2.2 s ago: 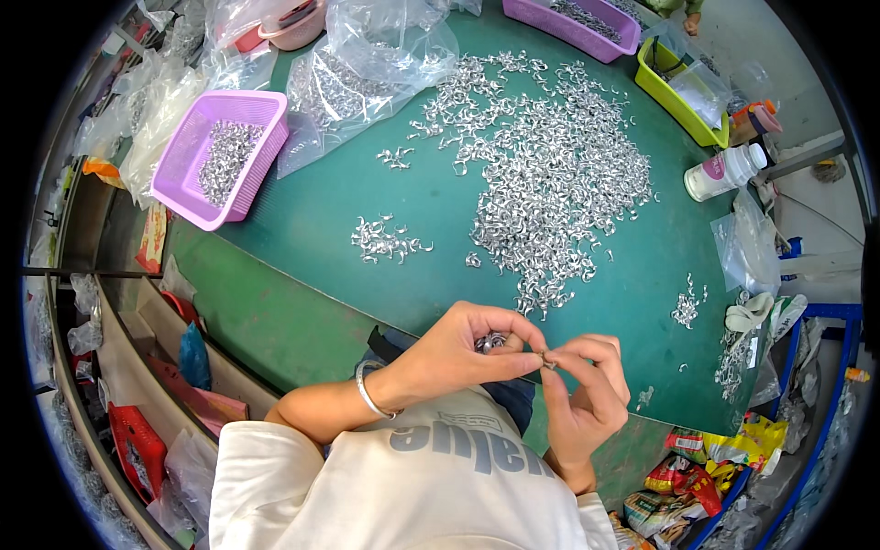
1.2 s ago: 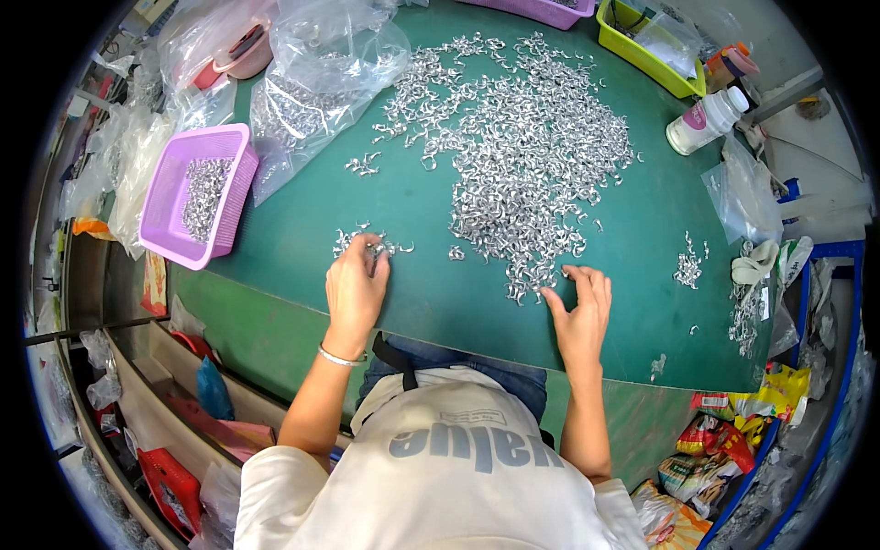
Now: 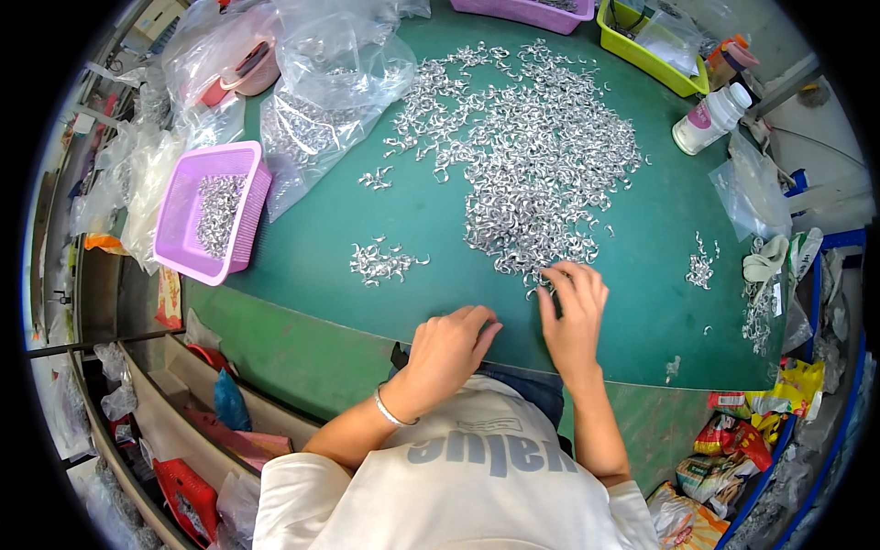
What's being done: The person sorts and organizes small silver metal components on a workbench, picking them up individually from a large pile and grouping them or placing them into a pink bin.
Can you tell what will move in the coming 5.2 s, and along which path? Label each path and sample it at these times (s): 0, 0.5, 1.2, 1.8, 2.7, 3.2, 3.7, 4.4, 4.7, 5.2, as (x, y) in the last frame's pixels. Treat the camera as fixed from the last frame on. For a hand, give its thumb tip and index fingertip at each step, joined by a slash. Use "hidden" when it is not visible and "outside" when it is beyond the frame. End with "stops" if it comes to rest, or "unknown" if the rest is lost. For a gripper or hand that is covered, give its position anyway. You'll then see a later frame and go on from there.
handful of silver metal parts: hidden hidden (473, 341) (476, 349) (454, 311) hidden hidden hidden (475, 323) (480, 333)
small curved silver part: hidden hidden (533, 345) (534, 353) (490, 308) hidden hidden hidden hidden hidden
small curved silver part: hidden hidden hidden hidden hidden hidden hidden (532, 289) (528, 298) (532, 340)
left hand: (492, 328)/(489, 323) (496, 335)/(499, 332) (522, 352)/(523, 338) (520, 359)/(515, 352) (479, 303)/(484, 302) (402, 267)/(398, 262) (490, 310)/(505, 306) (496, 309)/(512, 311) (508, 317)/(512, 303) (521, 335)/(525, 329)
right hand: (545, 293)/(547, 274) (539, 280)/(542, 273) (533, 350)/(531, 331) (535, 348)/(531, 331) (501, 317)/(504, 301) (546, 287)/(547, 277) (532, 285)/(534, 274) (553, 295)/(557, 284) (534, 311)/(539, 303) (529, 350)/(538, 333)

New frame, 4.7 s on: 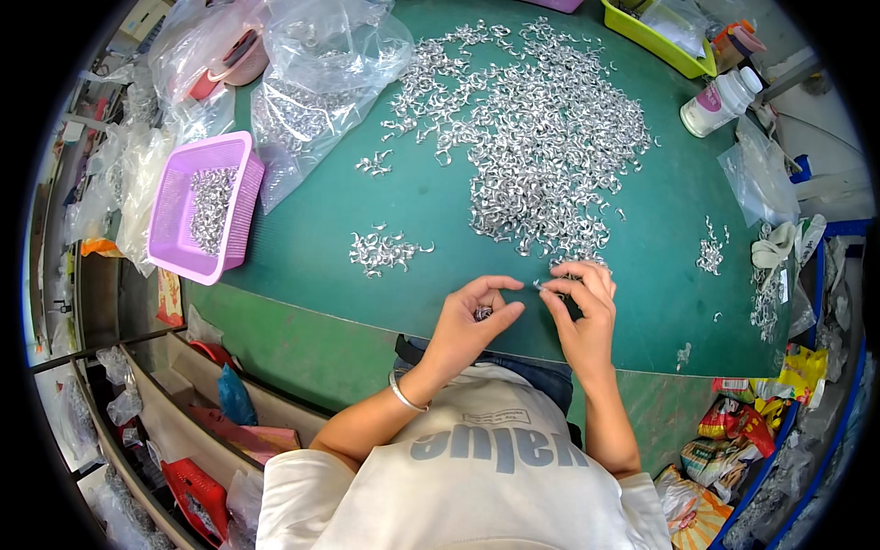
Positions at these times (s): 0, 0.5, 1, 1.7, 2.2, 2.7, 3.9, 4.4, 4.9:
handful of silver metal parts: (483, 312) (490, 325) (382, 263) (496, 323) (497, 328) (453, 296) (400, 270) (494, 307) (498, 321)
small curved silver part: (538, 285) (544, 331) hidden hidden hidden hidden hidden hidden hidden
small curved silver part: hidden hidden hidden (550, 312) (554, 330) (503, 288) hidden hidden hidden
small curved silver part: hidden hidden hidden hidden hidden hidden (577, 286) (547, 307) (545, 325)
left hand: (518, 305)/(521, 290) (532, 326)/(537, 319) (399, 255)/(395, 246) (533, 323)/(538, 304) (538, 324)/(541, 319) (489, 286)/(491, 285) (431, 255)/(431, 258) (522, 305)/(528, 297) (535, 316)/(539, 326)
right hand: (544, 298)/(549, 290) (541, 341)/(551, 324) (571, 291)/(581, 274) (555, 318)/(561, 312) (547, 340)/(556, 324) (570, 304)/(580, 286) (583, 286)/(579, 283) (553, 319)/(553, 311) (548, 330)/(550, 316)

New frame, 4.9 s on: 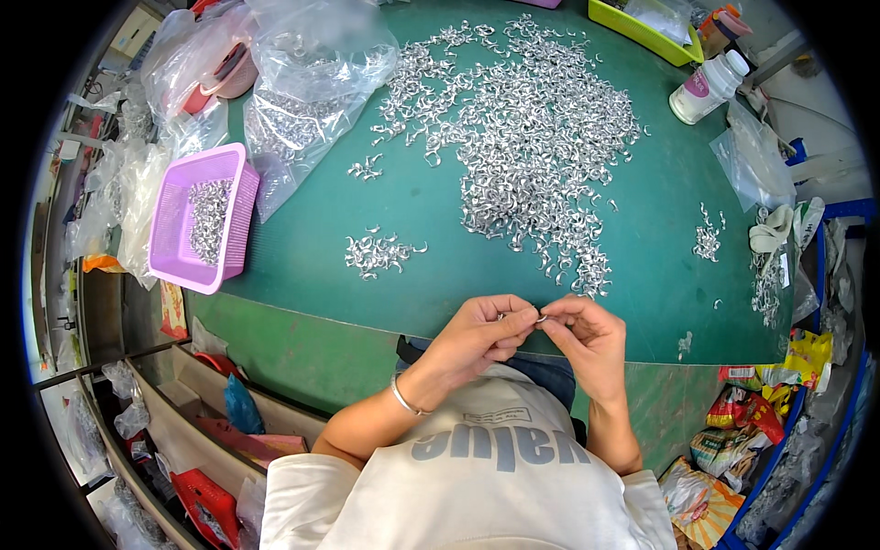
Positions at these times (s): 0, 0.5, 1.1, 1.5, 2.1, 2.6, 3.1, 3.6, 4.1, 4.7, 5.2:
handful of silver metal parts: (494, 317) (499, 331) (495, 343) (501, 339) hidden hidden (501, 338) (503, 341) (503, 345) (495, 329) hidden
small curved silver part: hidden hidden hidden hidden (567, 283) (553, 293) (564, 335) (565, 341) (563, 347) (695, 241) hidden
left hand: (530, 311)/(534, 321) (513, 309)/(519, 318) (519, 304)/(533, 317) (523, 313)/(536, 313) (519, 313)/(535, 317) (521, 313)/(532, 312) (547, 340)/(552, 326) (547, 343)/(556, 332) (547, 347)/(556, 337) (532, 328)/(534, 316) (558, 311)/(566, 286)
right hand: (543, 324)/(545, 310) (575, 298)/(586, 274) (598, 275)/(598, 263) (599, 283)/(599, 270) (567, 292)/(574, 278) (555, 301)/(558, 294) (557, 340)/(566, 327) (559, 351)/(570, 334) (557, 355)/(571, 339) (688, 245)/(695, 244) (560, 299)/(584, 252)

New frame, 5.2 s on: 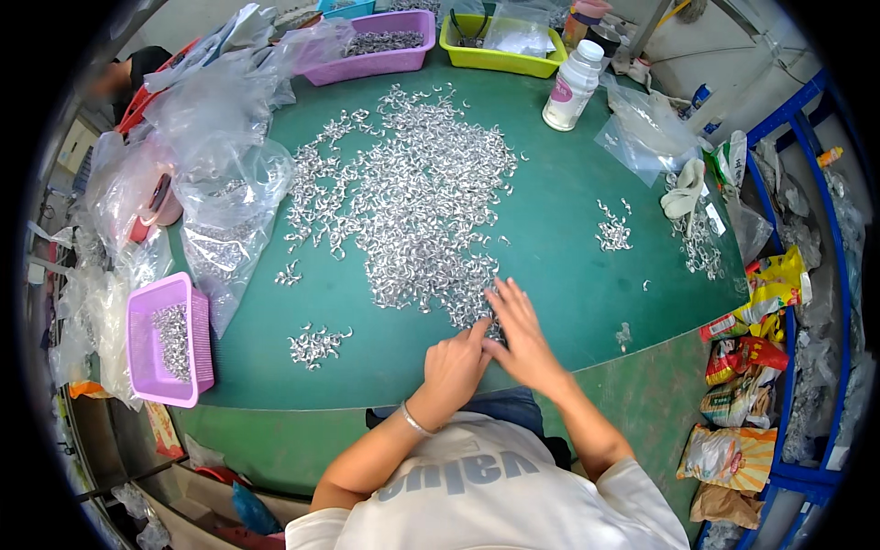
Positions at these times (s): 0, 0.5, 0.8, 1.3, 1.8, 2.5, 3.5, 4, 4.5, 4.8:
small curved silver part: hidden hidden hidden hidden hidden (498, 375) (512, 388) stops
small cluster of silver parts: hidden hidden hidden (467, 276) (523, 308) stops
left hand: (486, 350)/(485, 326) (463, 343)/(460, 325) (449, 344)/(451, 330) (444, 346)/(440, 326) (448, 352)/(443, 335) (492, 374)/(496, 369) (502, 397)/(506, 383) (499, 395)/(505, 386) stops
right hand: (483, 339)/(490, 291) (477, 227)/(481, 192) (469, 298)/(466, 251) (469, 314)/(461, 276) (532, 308)/(532, 302) (501, 376)/(503, 368) (509, 396)/(516, 381) (505, 398)/(514, 383) stops

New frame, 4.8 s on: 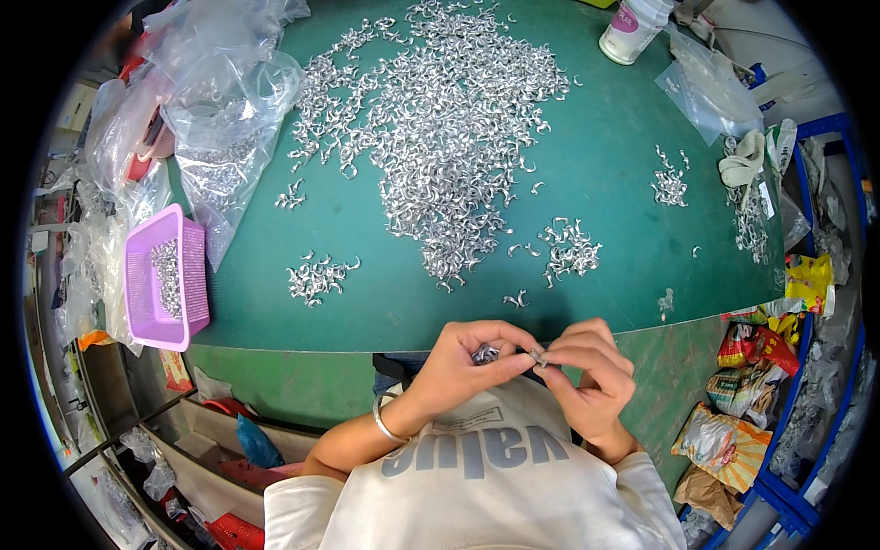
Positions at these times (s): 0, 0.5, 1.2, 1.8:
handful of silver metal parts: (485, 353) (475, 372) stops
small curved silver part: (539, 357) (545, 370) (539, 379) (544, 378)
left hand: (530, 361)/(536, 352) (530, 379)/(536, 359) (523, 371)/(539, 357) (529, 379)/(534, 368)
right hand: (534, 367)/(548, 353) (538, 375)/(551, 358) (522, 393)/(545, 377) (537, 380)/(549, 371)

